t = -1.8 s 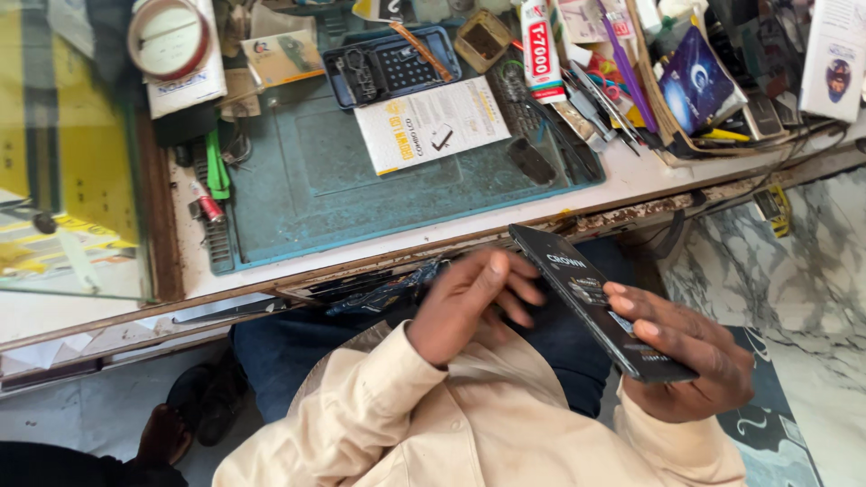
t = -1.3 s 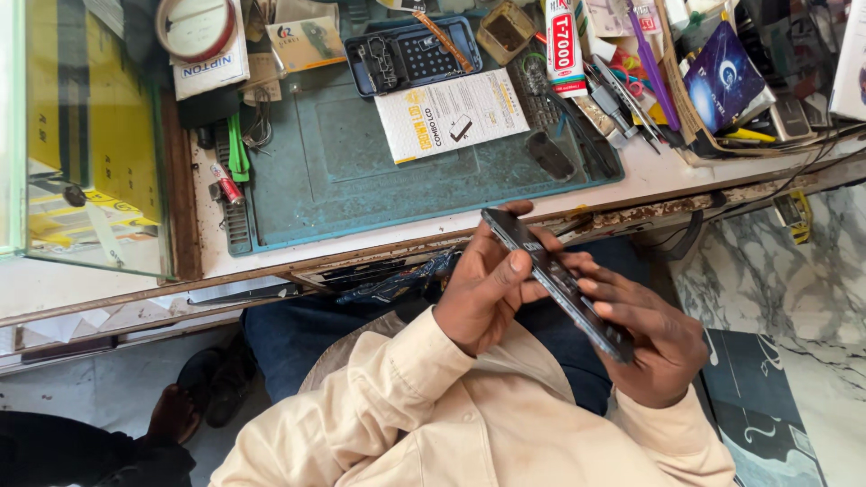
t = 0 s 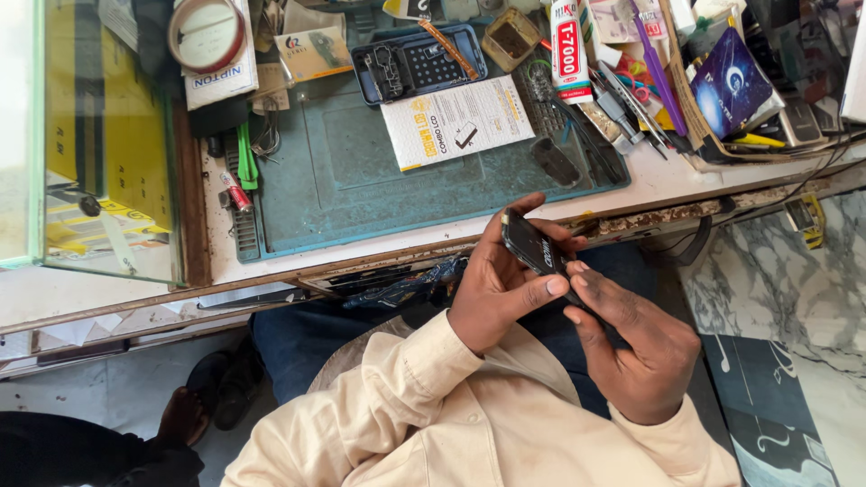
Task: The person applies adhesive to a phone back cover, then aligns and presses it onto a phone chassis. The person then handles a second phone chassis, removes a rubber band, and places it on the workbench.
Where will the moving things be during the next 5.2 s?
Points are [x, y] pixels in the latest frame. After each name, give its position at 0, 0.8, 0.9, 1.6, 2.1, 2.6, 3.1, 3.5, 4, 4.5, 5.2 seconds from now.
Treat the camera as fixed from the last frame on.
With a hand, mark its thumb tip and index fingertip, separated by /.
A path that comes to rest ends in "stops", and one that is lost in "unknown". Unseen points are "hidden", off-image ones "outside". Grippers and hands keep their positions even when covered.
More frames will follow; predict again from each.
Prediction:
phone chassis with black CROWN screen: [555, 275] [547, 273] [547, 272] [540, 287] [535, 288] [535, 294] [536, 294] [538, 293] [544, 239] [542, 237] [553, 233]
left hand: [561, 285]/[540, 195] [535, 269]/[536, 174] [533, 261]/[545, 179] [519, 248]/[569, 206] [518, 240]/[553, 218] [520, 241]/[557, 226] [519, 240]/[560, 227] [516, 239]/[551, 204] [495, 168]/[546, 138] [487, 158]/[538, 145] [500, 160]/[548, 158]
right hand: [570, 307]/[579, 273] [525, 332]/[555, 285] [510, 336]/[547, 284] [564, 320]/[554, 301] [561, 316]/[551, 303] [560, 315]/[552, 312] [561, 314]/[555, 313] [565, 314]/[555, 312] [627, 307]/[628, 266] [577, 304]/[599, 296] [573, 295]/[585, 276]

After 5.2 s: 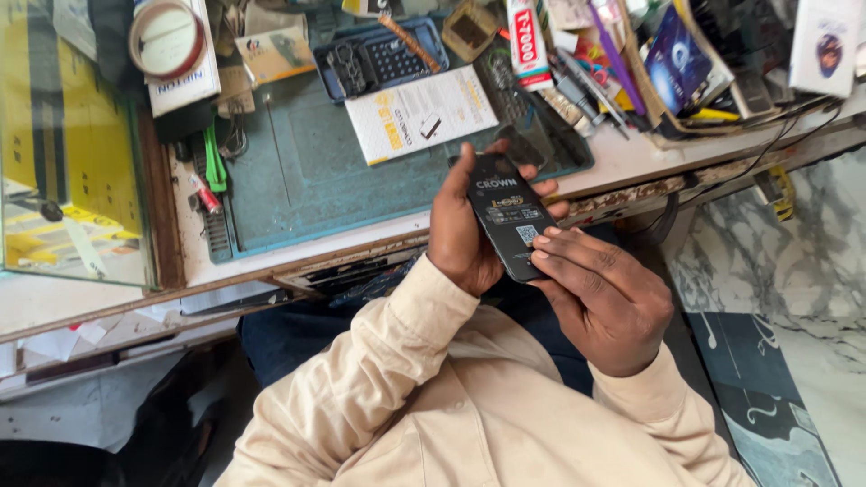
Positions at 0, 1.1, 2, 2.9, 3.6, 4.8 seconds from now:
phone chassis with black CROWN screen: [511, 214] [541, 219] [534, 222] [625, 196] [544, 218] [519, 235]
left hand: [459, 147]/[508, 143] [525, 184]/[559, 174] [515, 189]/[541, 168] [541, 211]/[483, 126] [563, 256]/[570, 148] [520, 276]/[497, 193]
right hand: [530, 270]/[538, 251] [538, 268]/[555, 238] [533, 273]/[549, 242] [663, 212]/[684, 195] [576, 213]/[570, 198] [592, 46]/[572, 42]

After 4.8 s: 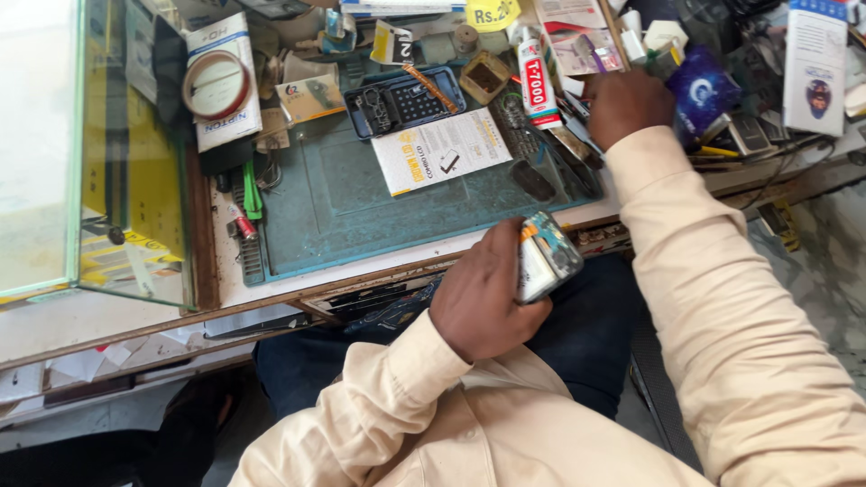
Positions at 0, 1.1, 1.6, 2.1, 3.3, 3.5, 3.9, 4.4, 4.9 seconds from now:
phone chassis with black CROWN screen: [536, 261] [489, 284] [495, 291] [525, 290] [530, 311] [526, 295] [529, 293] [504, 266] [490, 243]
pink rubber band: hidden [545, 236] [551, 239] [543, 246] [573, 279] [563, 313] [560, 313] [566, 294] [576, 304]
left hand: [537, 300]/[515, 222] [502, 308]/[533, 231] [501, 320]/[543, 248] [525, 335]/[535, 238] [529, 349]/[547, 258] [525, 331]/[537, 241] [526, 331]/[540, 237] [510, 308]/[506, 210] [502, 272]/[484, 183]
right hand: [598, 91]/[580, 88] [565, 239]/[557, 243] [575, 225]/[564, 229] [569, 255]/[555, 240] [605, 296]/[569, 266] [590, 348]/[566, 321] [586, 356]/[575, 344] [689, 385]/[639, 389] [790, 452]/[685, 443]

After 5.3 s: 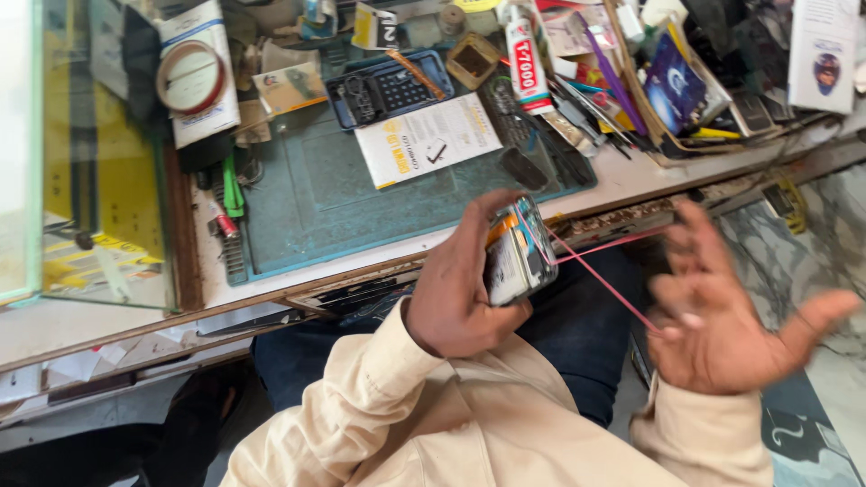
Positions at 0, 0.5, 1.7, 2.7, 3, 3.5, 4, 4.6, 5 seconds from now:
phone chassis with black CROWN screen: [509, 260] [489, 236] [501, 214] [518, 235] [543, 331] [520, 308] [519, 291] [517, 289] [499, 261]
pink rubber band: [590, 264] [560, 296] [621, 257] [601, 259] [619, 303] [563, 320] [550, 290] [543, 287] [560, 283]
left hand: [520, 299]/[513, 191] [504, 266]/[476, 168] [519, 247]/[494, 150] [531, 276]/[520, 159] [538, 373]/[601, 281] [510, 343]/[546, 264] [510, 321]/[529, 235] [511, 324]/[545, 229] [505, 304]/[524, 205]
right hand: outside/[694, 214] outside/[638, 389] [822, 400]/[793, 361] [841, 348]/[703, 263] [857, 321]/[630, 226] [607, 447]/[554, 322] [551, 331]/[549, 324] [550, 325]/[543, 314] [632, 365]/[627, 358]

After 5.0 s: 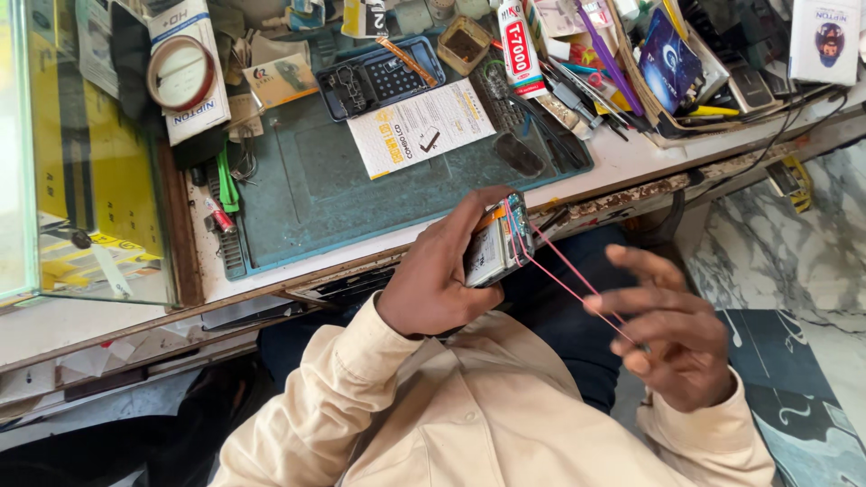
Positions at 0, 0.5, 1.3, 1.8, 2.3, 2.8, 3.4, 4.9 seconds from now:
phone chassis with black CROWN screen: [490, 248] [482, 228] [501, 238] [511, 262] [543, 312] [532, 296] [547, 279] [553, 307]
pink rubber band: [552, 268] [544, 274] [554, 273] [577, 265] [598, 281] [572, 303] [579, 273] [590, 314]
left hand: [497, 290]/[513, 191] [494, 266]/[497, 172] [510, 268]/[512, 177] [509, 319]/[549, 222] [538, 360]/[568, 240] [531, 330]/[559, 249] [543, 310]/[564, 220] [540, 326]/[578, 263]
right hand: [624, 347]/[620, 340] [586, 385]/[585, 366] [586, 367]/[581, 347] [700, 284]/[654, 303] [771, 277]/[602, 220] [611, 409]/[563, 310] [580, 320]/[593, 309] [620, 283]/[602, 273]

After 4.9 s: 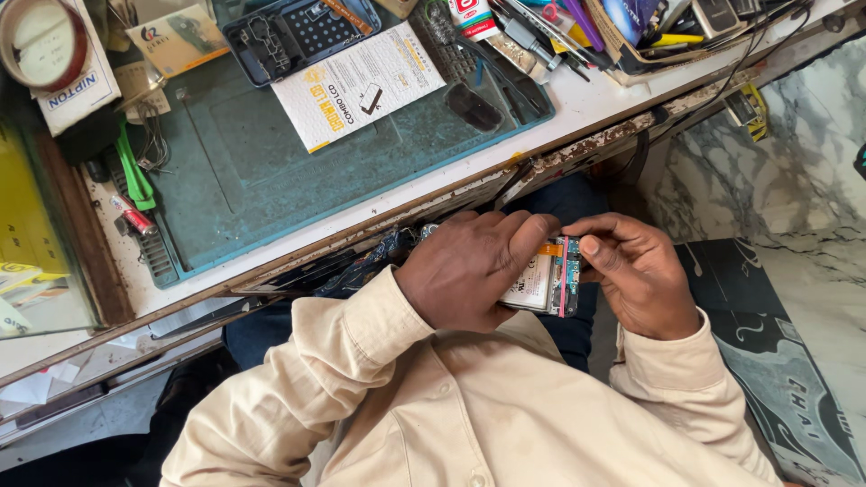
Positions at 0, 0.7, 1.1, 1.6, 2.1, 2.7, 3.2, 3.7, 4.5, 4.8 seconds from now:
phone chassis with black CROWN screen: [525, 275] [506, 275] [504, 282] [523, 257] [500, 258] [521, 258] [518, 256] [534, 249] [581, 258] [580, 255]
pink rubber band: [564, 277] [544, 287] [540, 294] [581, 288] [594, 292] [581, 262] [561, 253] [604, 259] [656, 271] [652, 268]
left hand: [514, 297]/[548, 225] [502, 280]/[573, 213] [497, 273]/[586, 227] [458, 344]/[537, 191] [449, 253]/[462, 236] [476, 244]/[483, 234] [483, 239]/[497, 237] [488, 243]/[490, 232] [504, 257]/[520, 231] [504, 253]/[520, 228]
right hand: [593, 240]/[573, 230] [565, 251]/[540, 243] [560, 257]/[534, 243] [588, 248]/[557, 232] [638, 272]/[565, 223] [586, 275]/[589, 234] [570, 269]/[575, 224] [588, 273]/[600, 219] [613, 275]/[620, 254] [614, 274]/[620, 252]

